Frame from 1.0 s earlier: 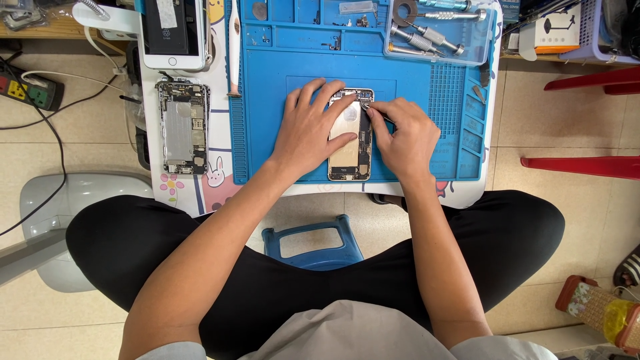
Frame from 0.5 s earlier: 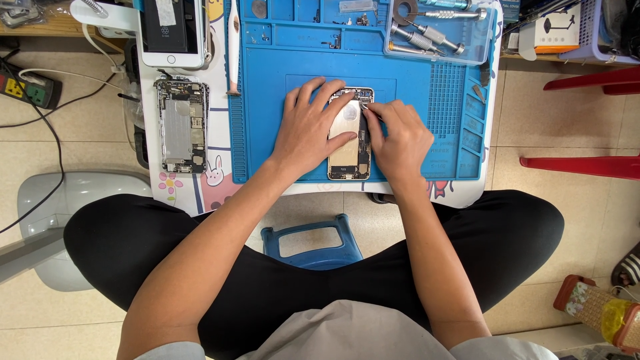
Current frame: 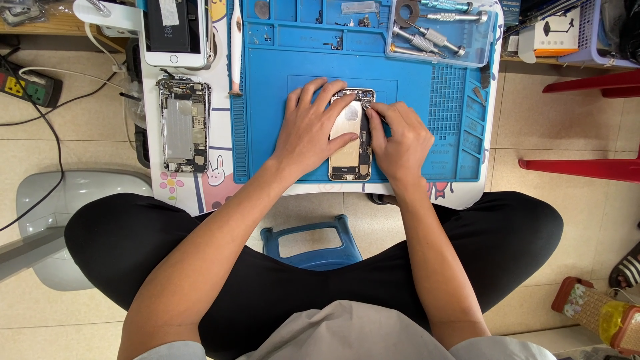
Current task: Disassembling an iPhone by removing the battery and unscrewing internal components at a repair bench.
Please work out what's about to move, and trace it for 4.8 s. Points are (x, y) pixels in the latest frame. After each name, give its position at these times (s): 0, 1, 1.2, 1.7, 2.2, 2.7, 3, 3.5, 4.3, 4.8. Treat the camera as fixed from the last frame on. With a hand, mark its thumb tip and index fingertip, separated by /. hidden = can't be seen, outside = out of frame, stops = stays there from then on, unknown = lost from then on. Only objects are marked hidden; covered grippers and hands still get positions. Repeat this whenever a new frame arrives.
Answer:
metal tweezers: (378, 114) (388, 107) (392, 106) (394, 111) (385, 111) (387, 110) (384, 112) (382, 108) stops
right hand: (371, 107)/(371, 107) (377, 99)/(380, 93) (382, 99)/(383, 88) (386, 104)/(387, 98) (377, 104)/(376, 101) (375, 103)/(376, 100) stops

